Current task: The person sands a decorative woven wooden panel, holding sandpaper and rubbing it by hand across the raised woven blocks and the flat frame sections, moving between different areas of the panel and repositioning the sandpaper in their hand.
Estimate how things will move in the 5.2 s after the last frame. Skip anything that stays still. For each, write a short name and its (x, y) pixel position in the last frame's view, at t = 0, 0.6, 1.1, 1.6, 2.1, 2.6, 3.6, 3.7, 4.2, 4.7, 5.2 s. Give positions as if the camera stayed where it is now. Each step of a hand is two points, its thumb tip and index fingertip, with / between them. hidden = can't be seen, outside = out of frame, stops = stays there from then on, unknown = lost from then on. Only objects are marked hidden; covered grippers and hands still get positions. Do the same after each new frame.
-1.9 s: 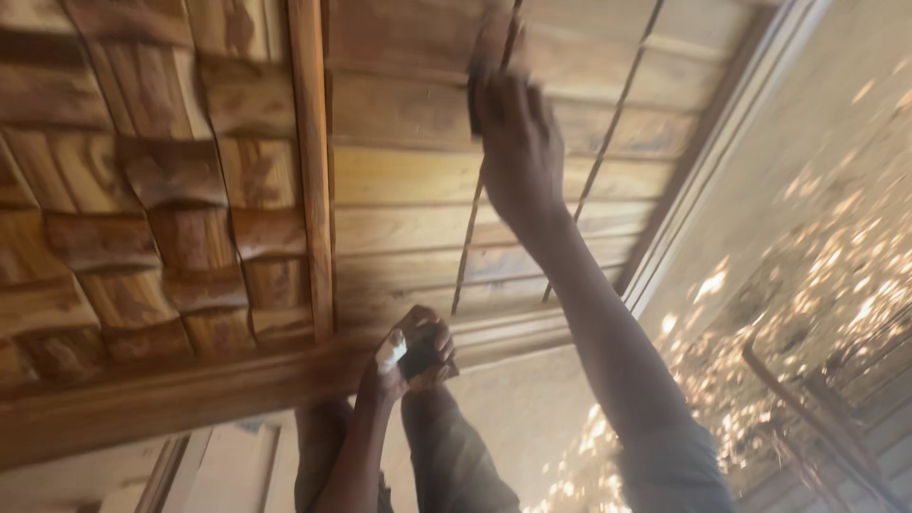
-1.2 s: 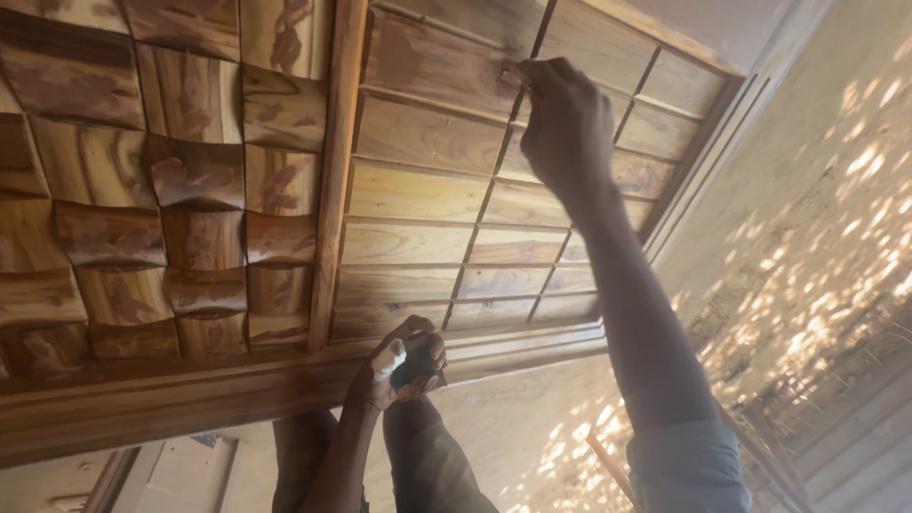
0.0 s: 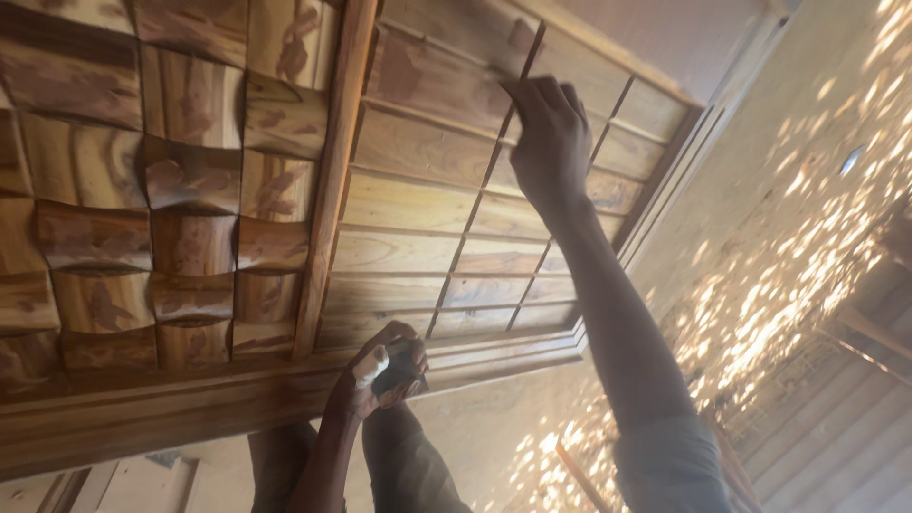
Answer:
metal scraper plate with a lump of brown putty: (400, 368) (399, 365) (398, 362) (397, 362) (375, 382) (389, 364) (385, 356) (384, 358) (388, 356) (390, 357) (397, 368)
thin dark rectangular scraper blade: (516, 91) (529, 63) (531, 54) (520, 67) (492, 60) outside (430, 22) (426, 26) outside outside (501, 143)
left hand: (378, 348)/(413, 339) (381, 346)/(415, 336) (379, 344)/(413, 335) (374, 341)/(405, 330) (417, 325)/(444, 318) (366, 341)/(401, 325) (362, 330)/(396, 322) (362, 330)/(397, 323) (368, 333)/(399, 323) (372, 333)/(401, 320) (382, 347)/(412, 336)
right hand: (523, 104)/(505, 84) (541, 79)/(520, 54) (549, 66)/(525, 44) (547, 88)/(512, 63) (504, 75)/(473, 59) (478, 8)/outside (454, 37)/outside (439, 34)/outside outside (495, 6)/outside (512, 143)/(487, 128)

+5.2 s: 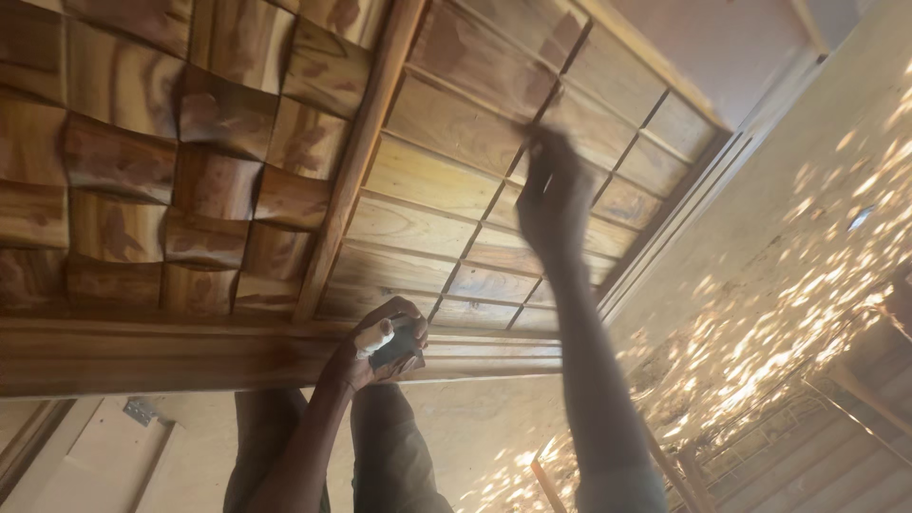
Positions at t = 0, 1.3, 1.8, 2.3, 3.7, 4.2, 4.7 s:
metal scraper plate with a lump of brown putty: (398, 346) (391, 341) (392, 355) (365, 314) (372, 302) (346, 276) (348, 275)
thin dark rectangular scraper blade: (530, 140) (479, 168) (488, 214) (407, 325) (395, 352) (399, 321) (374, 304)
left hand: (386, 323)/(415, 319) (376, 318)/(414, 313) (381, 326)/(413, 326) (296, 252)/(337, 235) (334, 269)/(346, 228) (277, 219)/(302, 184) (302, 219)/(352, 188)
right hand: (540, 141)/(519, 123) (488, 179)/(467, 156) (502, 215)/(490, 184) (399, 336)/(400, 327) (432, 365)/(391, 353) (402, 355)/(387, 332) (411, 326)/(370, 305)

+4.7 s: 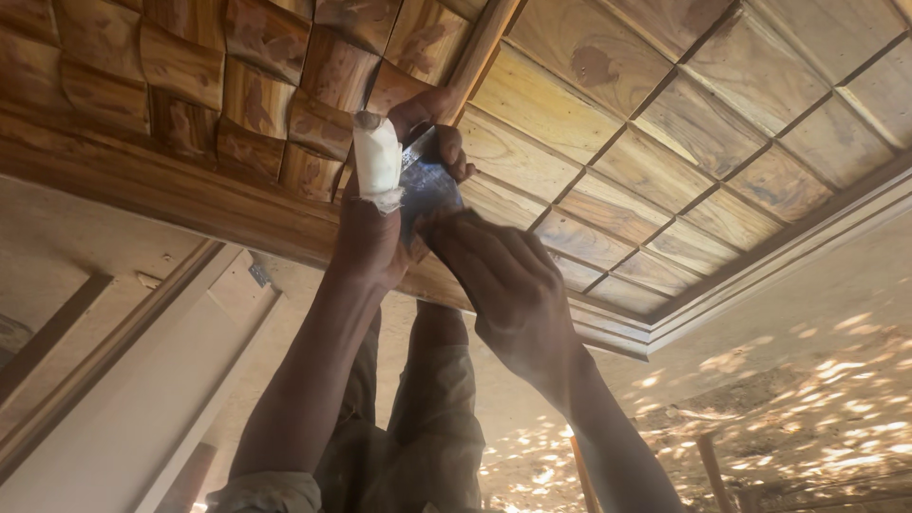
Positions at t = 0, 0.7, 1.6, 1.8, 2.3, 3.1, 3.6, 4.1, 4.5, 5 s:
metal scraper plate with a lump of brown putty: (426, 192) (424, 182) (418, 236) (460, 268) (467, 278) stops
thin dark rectangular scraper blade: (445, 228) (467, 262) (590, 121) (586, 125) (542, 85) (564, 49) (548, 86) (631, 141) (591, 143) (592, 122)
left hand: (392, 122)/(450, 101) (371, 94)/(410, 59) (390, 201)/(410, 174) (454, 238)/(485, 228) (469, 281)/(503, 261) (458, 252)/(498, 257) (457, 250)/(492, 254) stops
right hand: (476, 261)/(440, 227) (468, 293)/(460, 258) (590, 155)/(584, 111) (594, 156)/(593, 110) (548, 95)/(529, 41) (584, 72)/outside (583, 125)/(548, 71) (641, 169)/(637, 127) (604, 175)/(579, 98) (603, 148)/(585, 109)

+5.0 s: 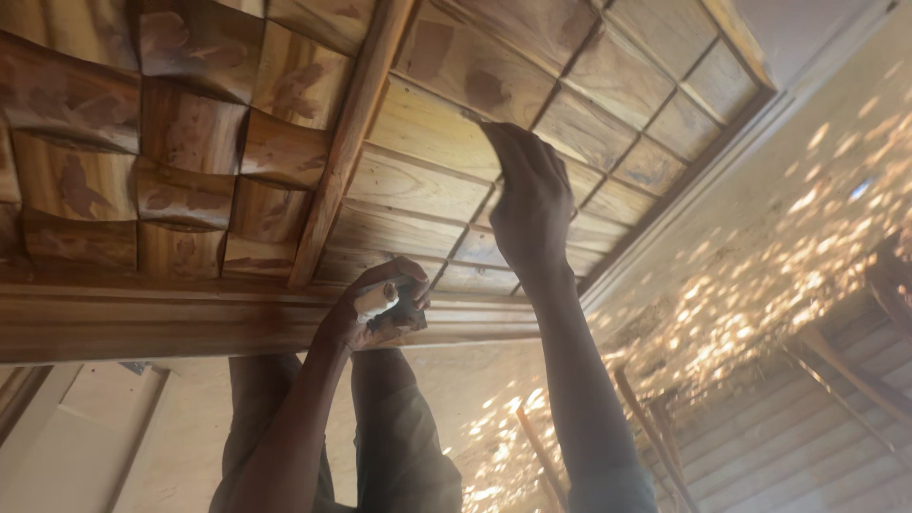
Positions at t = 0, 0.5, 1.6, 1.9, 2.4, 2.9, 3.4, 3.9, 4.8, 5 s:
metal scraper plate with a lump of brown putty: (402, 309) (402, 303) (378, 311) (374, 315) (371, 313) (364, 326) (359, 324) (358, 322) (350, 289) (362, 299)
thin dark rectangular scraper blade: (494, 137) (483, 115) (431, 179) (430, 161) (422, 156) (499, 198) (502, 193) (496, 177) (400, 321) (389, 317)
left hand: (389, 288)/(421, 283) (397, 284)/(422, 280) (337, 283)/(371, 283) (318, 284)/(364, 284) (318, 283)/(358, 281) (303, 295)/(342, 295) (297, 295)/(332, 299) (295, 295)/(334, 300) (282, 270)/(330, 244) (308, 281)/(352, 256)
right hand: (508, 159)/(486, 126) (506, 128)/(482, 110) (446, 202)/(407, 153) (441, 184)/(405, 136) (429, 182)/(398, 139) (497, 222)/(502, 182) (498, 202)/(495, 167) (489, 195)/(487, 157) (417, 340)/(400, 310) (405, 341)/(386, 311)

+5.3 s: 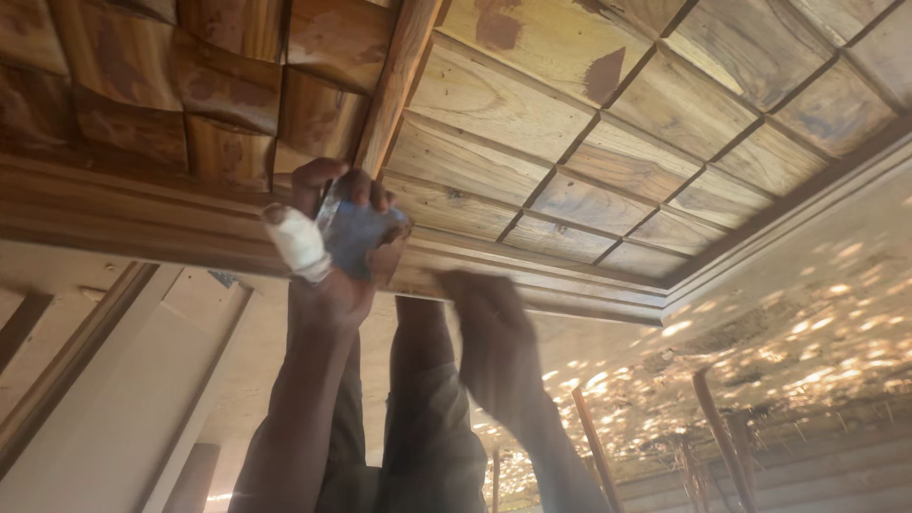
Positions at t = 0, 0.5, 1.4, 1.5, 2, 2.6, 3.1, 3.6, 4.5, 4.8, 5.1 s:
metal scraper plate with a lump of brown putty: (363, 242) (387, 298) (375, 285) (378, 289) (383, 286) (380, 275) (370, 288) (388, 282) (419, 271) (424, 269) (429, 266)
thin dark rectangular scraper blade: (453, 285) (467, 116) (474, 109) (474, 144) (486, 134) (498, 89) (455, 132) (429, 192) (545, 170) (565, 155) (567, 173)
left hand: (281, 220)/(346, 182) (349, 275)/(398, 265) (338, 259)/(393, 253) (341, 262)/(394, 254) (346, 255)/(399, 250) (337, 253)/(390, 239) (435, 161)/(477, 163) (445, 167)/(490, 163) (388, 232)/(425, 244) (393, 228)/(427, 243) (402, 222)/(436, 241)
right hand: (465, 307)/(442, 271) (470, 144)/(452, 86) (468, 118)/(452, 79) (470, 155)/(449, 118) (487, 147)/(459, 99) (487, 91)/(450, 44) (447, 147)/(426, 100) (444, 214)/(423, 168) (541, 202)/(547, 153) (558, 181)/(565, 137) (574, 181)/(577, 150)

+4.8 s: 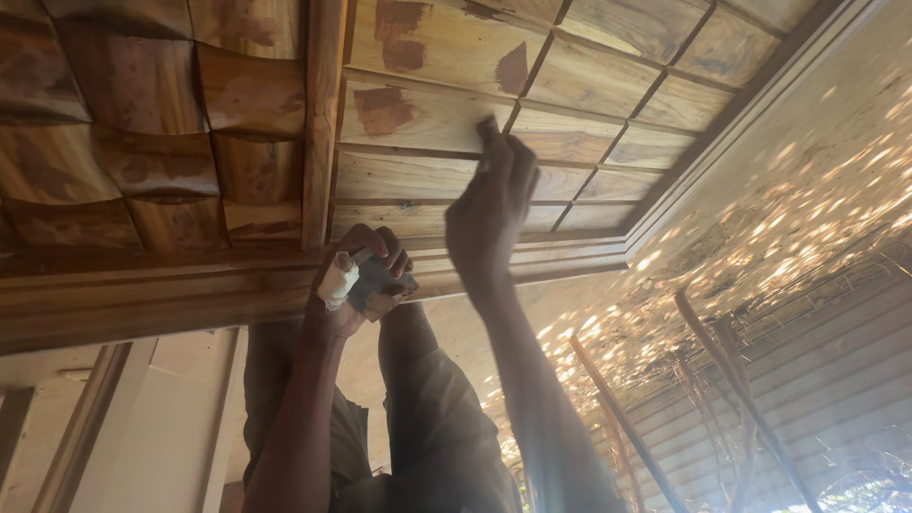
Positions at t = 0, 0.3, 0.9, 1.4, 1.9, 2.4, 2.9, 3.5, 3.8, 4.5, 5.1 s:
metal scraper plate with a lump of brown putty: (379, 286) (383, 284) (377, 290) (380, 293) (387, 291) (382, 289) (372, 291) (308, 321) (257, 344) (343, 398) (355, 412)
thin dark rectangular scraper blade: (489, 141) (495, 159) (496, 137) (489, 134) (498, 138) (465, 144) (469, 151) (407, 210) (385, 258) (383, 197) (375, 176)
left hand: (336, 255)/(377, 258) (342, 249)/(384, 256) (337, 256)/(378, 265) (342, 264)/(384, 271) (349, 260)/(389, 270) (344, 258)/(380, 268) (329, 256)/(367, 266) (208, 306)/(277, 292) (156, 331)/(209, 304) (257, 389)/(305, 359) (276, 421)/(316, 388)
right hand: (490, 168)/(484, 124) (505, 165)/(499, 134) (495, 163)/(497, 117) (490, 157)/(480, 118) (497, 154)/(499, 123) (458, 184)/(455, 136) (475, 178)/(465, 144) (429, 230)/(405, 206) (401, 271)/(374, 249) (422, 211)/(355, 181) (403, 181)/(343, 168)

